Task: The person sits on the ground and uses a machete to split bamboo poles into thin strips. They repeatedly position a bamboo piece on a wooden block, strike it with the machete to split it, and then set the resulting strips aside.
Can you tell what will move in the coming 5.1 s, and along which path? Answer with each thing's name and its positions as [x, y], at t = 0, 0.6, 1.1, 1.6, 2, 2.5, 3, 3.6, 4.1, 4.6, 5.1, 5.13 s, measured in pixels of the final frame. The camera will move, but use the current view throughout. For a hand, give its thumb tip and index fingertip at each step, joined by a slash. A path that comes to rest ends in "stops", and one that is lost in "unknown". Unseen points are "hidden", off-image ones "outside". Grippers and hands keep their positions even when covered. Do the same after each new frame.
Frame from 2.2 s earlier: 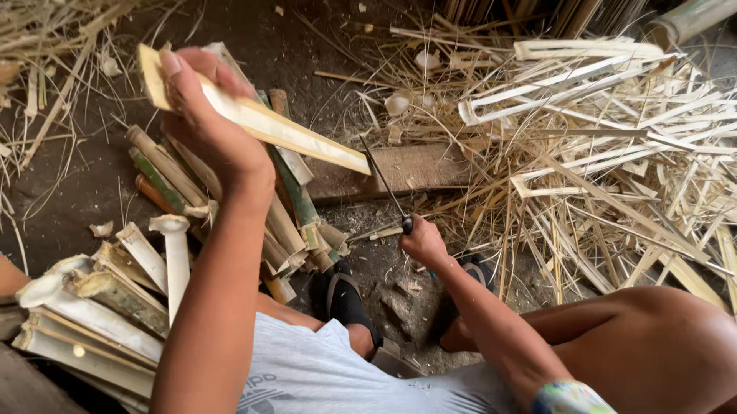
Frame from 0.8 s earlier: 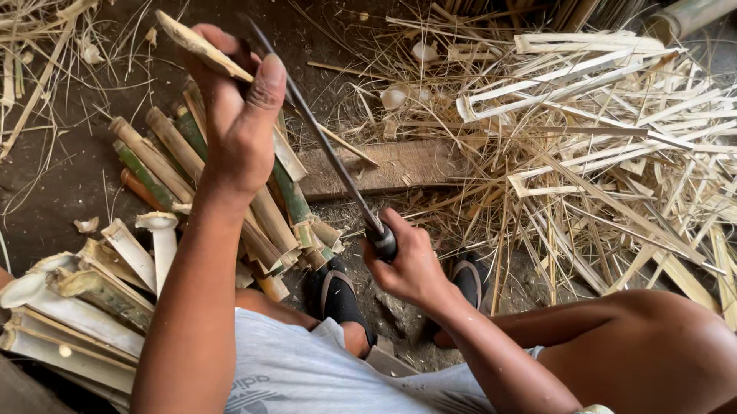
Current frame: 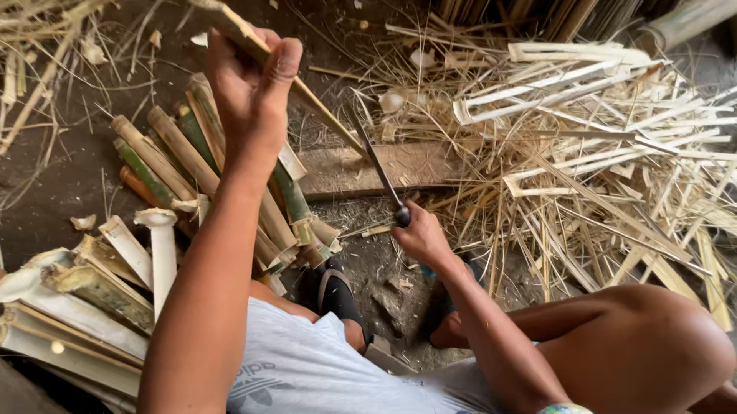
machete: [380, 170] [381, 162] [379, 166] [260, 221] [306, 190] [338, 166] [350, 176] [364, 207] [348, 191] [357, 186] [358, 94] [351, 73]
tan bamboo slat: [302, 90] [305, 90] [288, 112] [172, 175] [184, 185] stops
pale bamboo slat: [289, 159] [289, 159] [289, 159] [289, 159] [289, 159] [186, 95] [130, 149] [122, 179] [119, 157] [157, 147] hidden [266, 256]
left hand: [285, 45]/[262, 37] [266, 17]/[231, 12] [289, 77]/[234, 74] [211, 181]/[182, 181] [262, 168]/[265, 147] [299, 143]/[294, 145] [191, 42]/[176, 25] [206, 28]/[219, 8] [206, 27]/[222, 5] [225, 26]/[237, 3] [336, 122]/[313, 118] [345, 130]/[321, 127]
right hand: [396, 227]/[402, 217] [403, 230]/[406, 226] [388, 230]/[395, 226] [308, 276]/[316, 265] [325, 250]/[335, 246] [343, 229]/[354, 229] [357, 237]/[370, 234] [374, 257]/[383, 252] [368, 231]/[375, 226] [372, 233]/[376, 229] [396, 200]/[399, 183] [400, 201]/[402, 180]

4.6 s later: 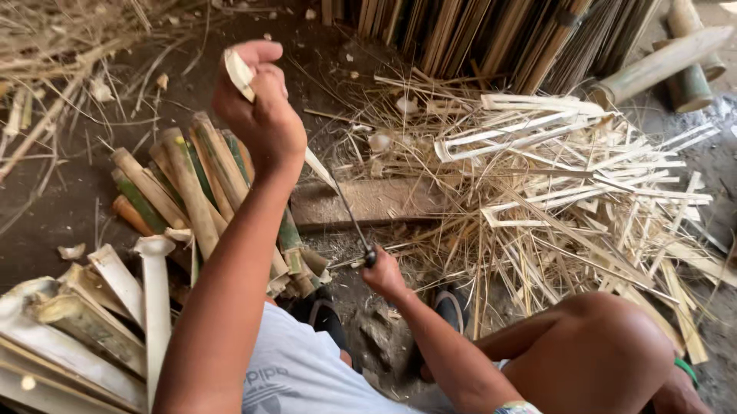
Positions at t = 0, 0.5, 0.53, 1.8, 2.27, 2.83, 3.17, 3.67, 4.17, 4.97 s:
machete: [351, 215] [367, 130] [363, 113] [385, 129] [382, 128] [432, 120] [448, 106] [383, 64] [372, 89] [358, 190]
pale bamboo slat: [311, 161] [312, 160] [314, 160] [368, 174] [371, 170] [390, 169] [396, 150] [368, 144] [397, 114] [367, 125]
thin slotted bamboo strip: hidden hidden hidden hidden hidden hidden hidden hidden [460, 27] [408, 79]
left hand: [261, 71]/[274, 53] [346, 154]/[325, 150] [353, 161]/[330, 158] [367, 185]/[362, 176] [373, 183]/[363, 185] [375, 179]/[366, 174] [367, 171]/[354, 172] outside/[299, 11] outside/[314, 21] [343, 74]/[342, 95]
right hand: [365, 260]/[369, 256] [398, 225]/[400, 210] [403, 224]/[404, 206] [417, 253]/[415, 217] [413, 244]/[437, 224] [448, 249]/[467, 222] [455, 232]/[475, 193] [453, 194]/[460, 158] [447, 188]/[449, 170] [372, 216]/[377, 210]

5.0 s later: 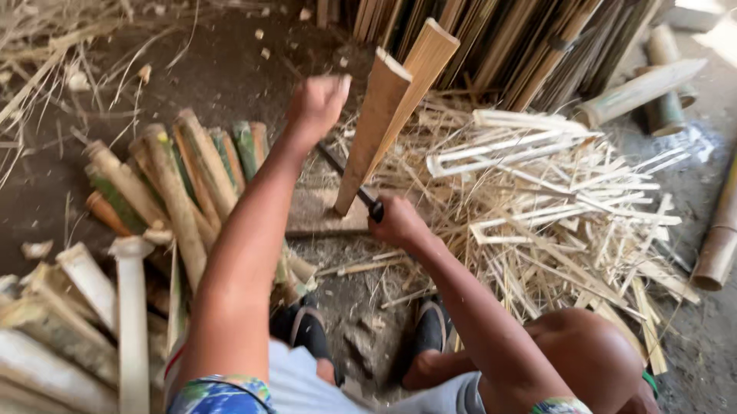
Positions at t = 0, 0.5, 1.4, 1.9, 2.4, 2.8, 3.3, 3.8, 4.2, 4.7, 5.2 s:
machete: [359, 192] [348, 198] [345, 192] [346, 205] [359, 214] [356, 220] [387, 216] [368, 201] [332, 170] [370, 197] [374, 206]
pale bamboo slat: [371, 129] [361, 141] [326, 186] [324, 193] [336, 191] [345, 190] [355, 188] [314, 161] [301, 163] [273, 153] [269, 146]
thin slotted bamboo strip: [415, 86] [359, 104] [469, 128] [468, 125] [484, 135] [515, 198] stops
left hand: [350, 77]/[347, 98] [302, 71]/[314, 95] [283, 69]/[293, 94] [279, 72]/[297, 104] [353, 59]/[362, 99] [373, 56]/[378, 94] [329, 69]/[342, 97] [260, 97]/[267, 130] [244, 106]/[259, 143] [183, 77]/[200, 117] [165, 74]/[182, 109]
right hand: [372, 219]/[377, 213] [344, 225]/[357, 220] [348, 237]/[355, 241] [349, 233]/[356, 234] [358, 232]/[364, 232] [354, 250]/[363, 249] [383, 264]/[392, 265] [380, 244]/[382, 260] [361, 236]/[362, 257] [380, 226]/[379, 242] [379, 223]/[383, 240]

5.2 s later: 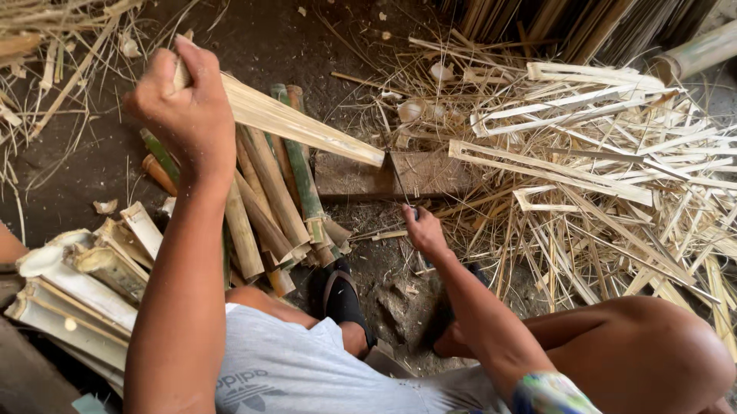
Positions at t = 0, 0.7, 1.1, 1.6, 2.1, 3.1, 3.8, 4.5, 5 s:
machete: [401, 184] [342, 158] [377, 165] [403, 166] [360, 159] [381, 174] [370, 156] [380, 176] [389, 193]
pale bamboo slat: [288, 123] [310, 138] [277, 132] [300, 112] [318, 125] [316, 120] [345, 137] [300, 121] [302, 218]
left hand: [181, 50]/[200, 87] [249, 81]/[236, 122] [190, 75]/[195, 119] [223, 31]/[245, 39] [289, 76]/[265, 78] [289, 69]/[269, 75] [320, 78]/[295, 94] [238, 38]/[224, 48] [337, 151]/[345, 164]
right hand: [406, 202]/[410, 219] [394, 244]/[404, 255] [406, 216]/[414, 217] [414, 206]/[417, 224] [388, 221]/[395, 245] [407, 221]/[411, 239] [391, 225]/[392, 246] [398, 223]/[399, 242] [407, 222]/[404, 242]

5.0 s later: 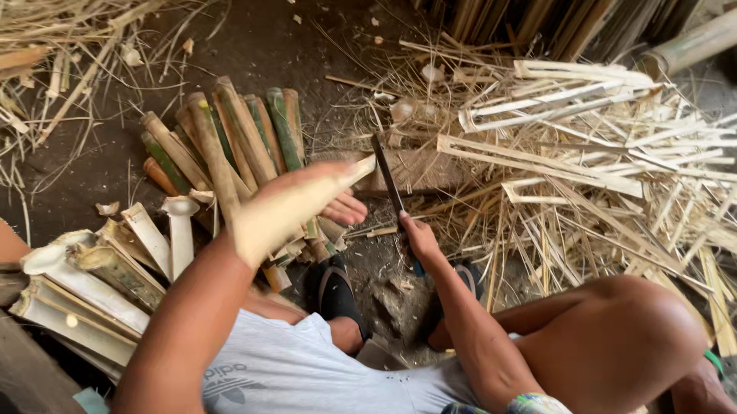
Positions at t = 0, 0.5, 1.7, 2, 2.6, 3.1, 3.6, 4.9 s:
machete: [388, 182] [405, 173] [384, 158] [364, 154] [341, 111] [346, 110] [361, 132] [268, 204]
pale bamboo slat: [299, 201] [296, 70] [297, 111] [278, 97] [274, 30] [274, 20] [317, 87] [204, 160]
left hand: [334, 134]/[343, 149] [354, 101]/[358, 95] [247, 55]/[262, 93] [227, 36]/[243, 77] [296, 38]/[285, 36] [309, 38]/[258, 14] [279, 13]/outside [240, 206]/[229, 202]
right hand: [406, 210]/[403, 230] [412, 216]/[416, 222] [395, 199]/[393, 217] [390, 209]/[399, 219] [382, 204]/[384, 220] [378, 200]/[381, 219] [385, 201]/[389, 222] [303, 235]/[319, 249]

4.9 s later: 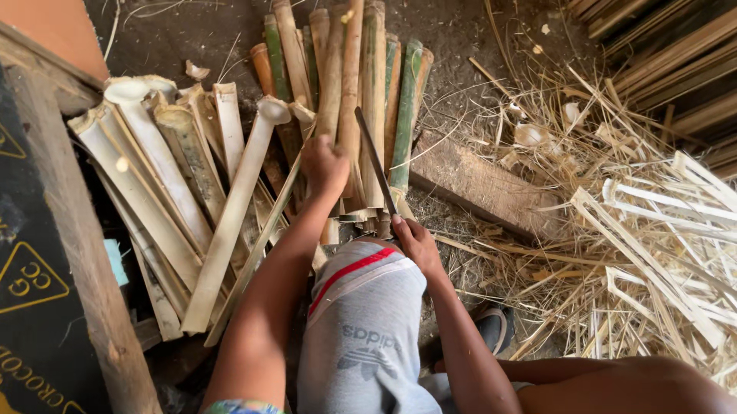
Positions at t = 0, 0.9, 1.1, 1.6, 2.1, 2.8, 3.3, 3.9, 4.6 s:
machete: [377, 167] [420, 148] [478, 171] [488, 190] [481, 186] [495, 192] [489, 203] [481, 214] outside
bamboo slat with cupped node: [263, 239] [262, 69] [454, 39] [604, 141] [410, 198] [454, 116] [657, 174] [650, 126] [583, 141]
left hand: [337, 149]/[328, 138] [372, 119]/[365, 102] [463, 137]/[457, 126] outside [427, 149]/[414, 105] [404, 112]/[434, 74] [648, 78]/[726, 36] [622, 76]/[702, 27] [576, 171]/[568, 147]
right hand: [396, 216]/[394, 234] [430, 214]/[430, 221] [471, 220]/[468, 233] [483, 235]/[466, 242] [477, 232]/[466, 239] [491, 229]/[472, 241] [488, 226]/[480, 237] [462, 257]/[464, 259] [651, 252]/[668, 231]

